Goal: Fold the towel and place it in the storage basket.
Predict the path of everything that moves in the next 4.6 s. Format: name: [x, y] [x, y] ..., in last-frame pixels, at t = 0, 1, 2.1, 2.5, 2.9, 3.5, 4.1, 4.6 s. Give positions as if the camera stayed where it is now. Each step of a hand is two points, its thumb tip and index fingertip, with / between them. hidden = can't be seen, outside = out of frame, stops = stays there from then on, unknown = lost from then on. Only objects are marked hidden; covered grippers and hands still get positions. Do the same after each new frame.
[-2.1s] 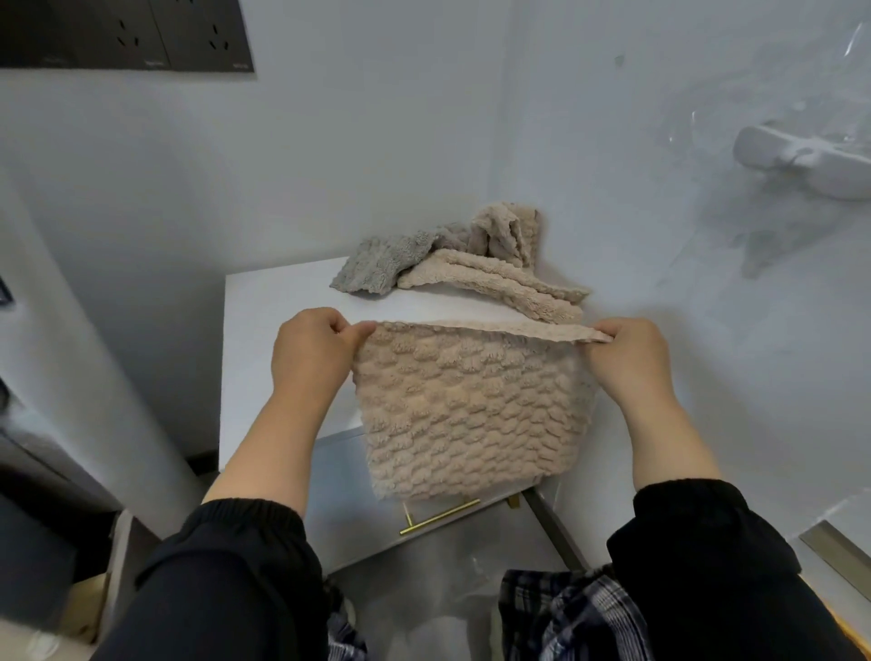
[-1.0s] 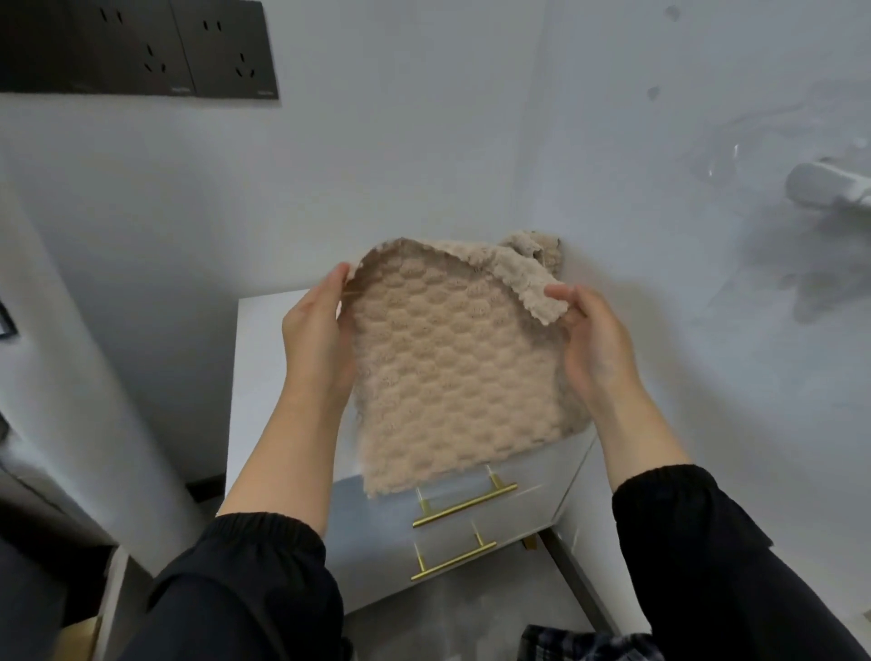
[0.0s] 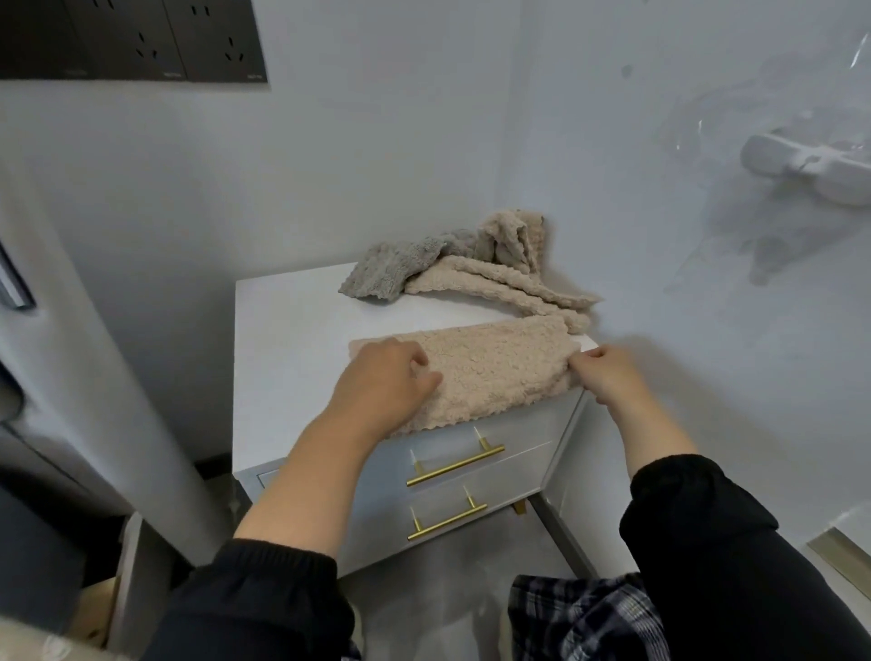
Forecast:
beige textured towel: [472, 368] [421, 347] [426, 348] [424, 346] [418, 351] [399, 365] [399, 364] [485, 415]
left hand: [438, 364]/[426, 366] [426, 348]/[415, 317] [444, 376]/[431, 327] [381, 386]/[405, 352] [353, 387]/[369, 393] [459, 384]/[442, 338] [465, 390]/[445, 342] [502, 355]/[480, 318]
right hand: [573, 355]/[578, 368] [523, 351]/[531, 367] [530, 338]/[534, 352] [534, 350]/[538, 361] [520, 354]/[516, 350] [501, 344]/[503, 344] [495, 341]/[509, 345] [503, 325]/[508, 303]

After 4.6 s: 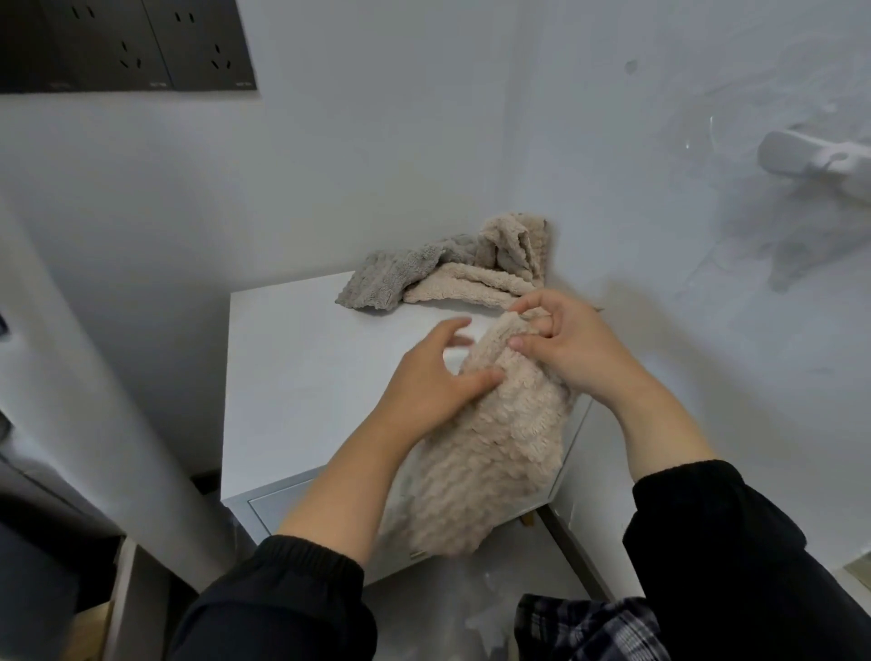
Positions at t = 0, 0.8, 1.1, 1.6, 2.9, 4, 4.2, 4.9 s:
beige textured towel: [487, 433] [498, 420] [481, 440] [461, 423] [461, 418] [470, 388] [470, 392] [455, 352]
left hand: [503, 369]/[480, 330] [473, 342]/[472, 361] [447, 364]/[427, 380] [408, 339]/[418, 350] [416, 384]/[404, 335] [422, 363]/[419, 352] [424, 347]/[422, 367] [400, 346]/[408, 320]
right hand: [505, 338]/[509, 314] [530, 335]/[533, 340] [517, 371]/[533, 376] [509, 325]/[507, 339] [497, 347]/[496, 330] [511, 351]/[503, 344] [490, 360]/[504, 361] [493, 337]/[489, 311]

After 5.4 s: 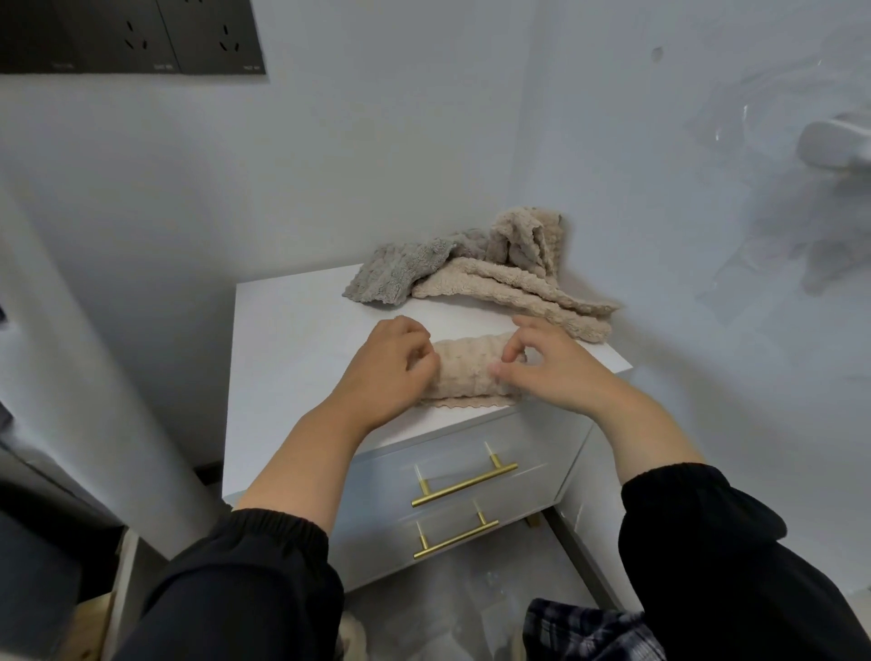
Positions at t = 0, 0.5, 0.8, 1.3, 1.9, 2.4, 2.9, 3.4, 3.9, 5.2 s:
beige textured towel: [471, 368] [470, 379] [474, 378] [564, 355] outside outside outside outside outside outside
left hand: [432, 353]/[431, 368] [450, 388]/[436, 341] [456, 388]/[432, 359] [551, 374]/[526, 352] outside outside outside/[843, 655] outside/[755, 627] outside/[755, 619] outside
right hand: [490, 371]/[503, 367] [489, 375]/[500, 334] [486, 383]/[496, 350] [582, 323]/[584, 327] outside outside outside outside outside outside

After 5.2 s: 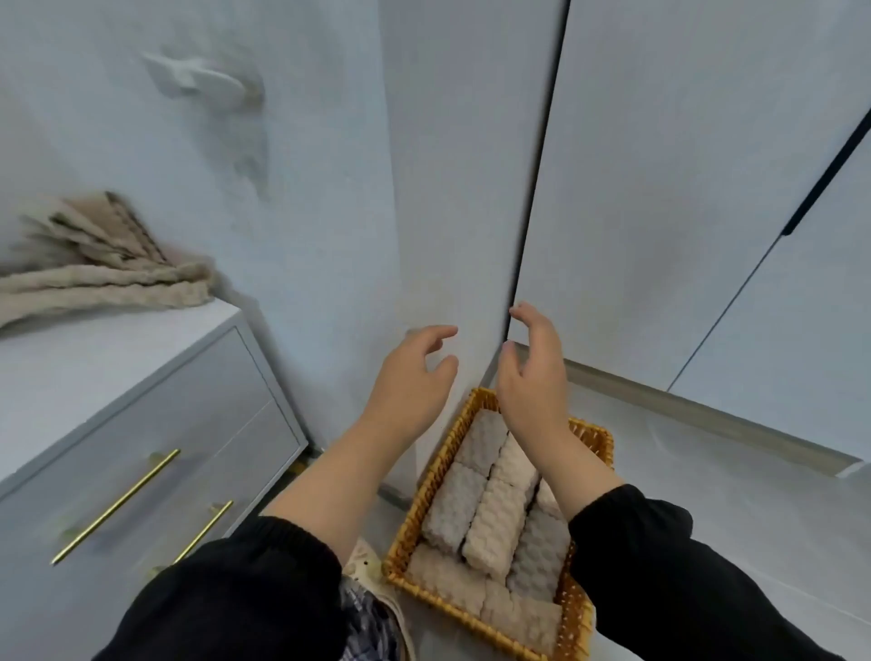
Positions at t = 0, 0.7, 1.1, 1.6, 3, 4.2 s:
beige textured towel: [102, 289] [102, 289] [102, 289] [56, 286] [50, 344] [124, 440]
left hand: [450, 352]/[457, 322] outside outside outside outside outside
right hand: [511, 337]/[511, 303] [68, 389]/[50, 345] [113, 320]/[136, 268] [65, 252]/[64, 273] outside [184, 350]/[189, 351]

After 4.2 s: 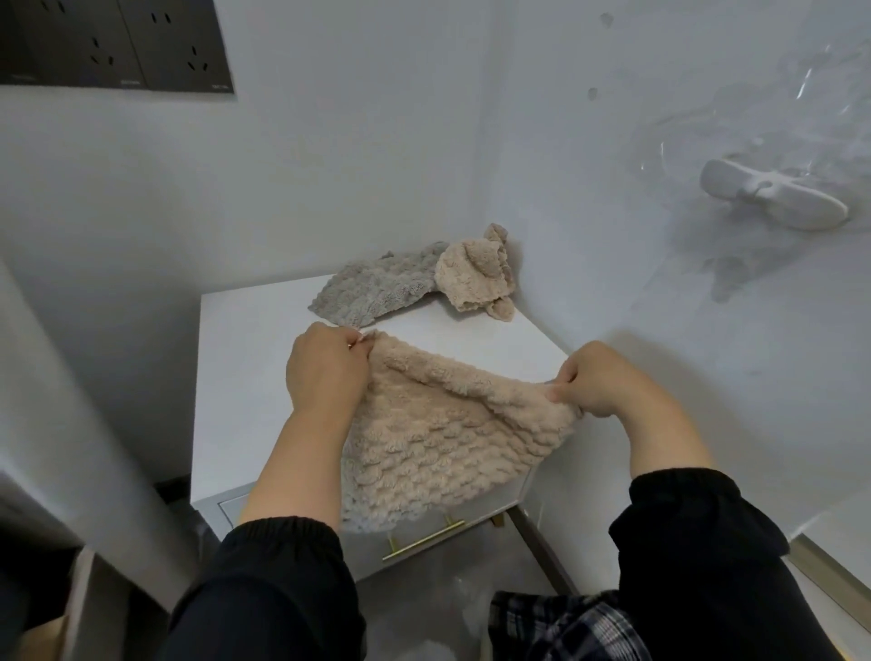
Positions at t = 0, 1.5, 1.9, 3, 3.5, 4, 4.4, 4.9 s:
beige textured towel: [446, 429] [436, 394] [438, 398] [429, 363] [433, 372] [431, 373] [416, 361] [415, 364]
left hand: [365, 331]/[366, 347] [343, 334]/[352, 330] [347, 371]/[339, 390] [407, 394]/[408, 376] [402, 376]/[404, 375] [457, 418]/[446, 366] [434, 383]/[421, 346] [441, 385]/[437, 347]
right hand: [552, 392]/[564, 399] [553, 347]/[545, 335] [557, 360]/[541, 357] [469, 399]/[473, 378] [482, 381]/[481, 384] [519, 392]/[537, 415] [515, 352]/[522, 364] [519, 365]/[529, 377]

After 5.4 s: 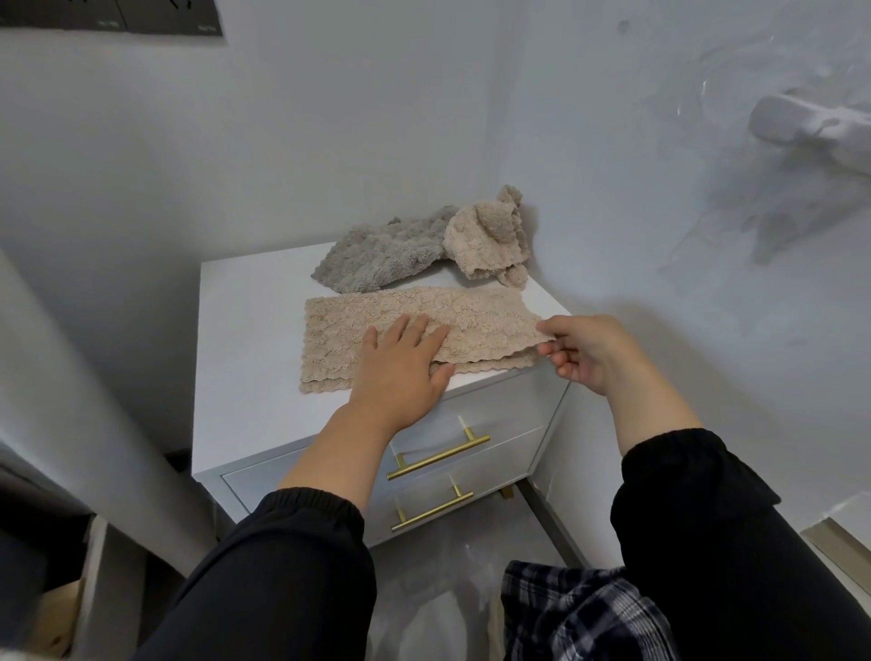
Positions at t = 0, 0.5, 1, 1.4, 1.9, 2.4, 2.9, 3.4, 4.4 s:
beige textured towel: [425, 335] [423, 335] [423, 342] [427, 348] [489, 365] [456, 386] [455, 390] [443, 378] [439, 389]
left hand: [451, 356]/[447, 315] [429, 346]/[439, 336] [444, 359]/[439, 371] [454, 352]/[442, 339] [477, 322]/[448, 290] [439, 302]/[445, 299] [409, 344]/[392, 349] [375, 290]/[396, 307] [391, 343]/[380, 302]
right hand: [535, 332]/[542, 337] [540, 356]/[546, 363] [540, 342]/[553, 368] [531, 326]/[536, 335] [527, 295]/[519, 284] [507, 334]/[500, 332] [502, 320]/[514, 338] [501, 300]/[483, 300] [482, 330]/[479, 297]

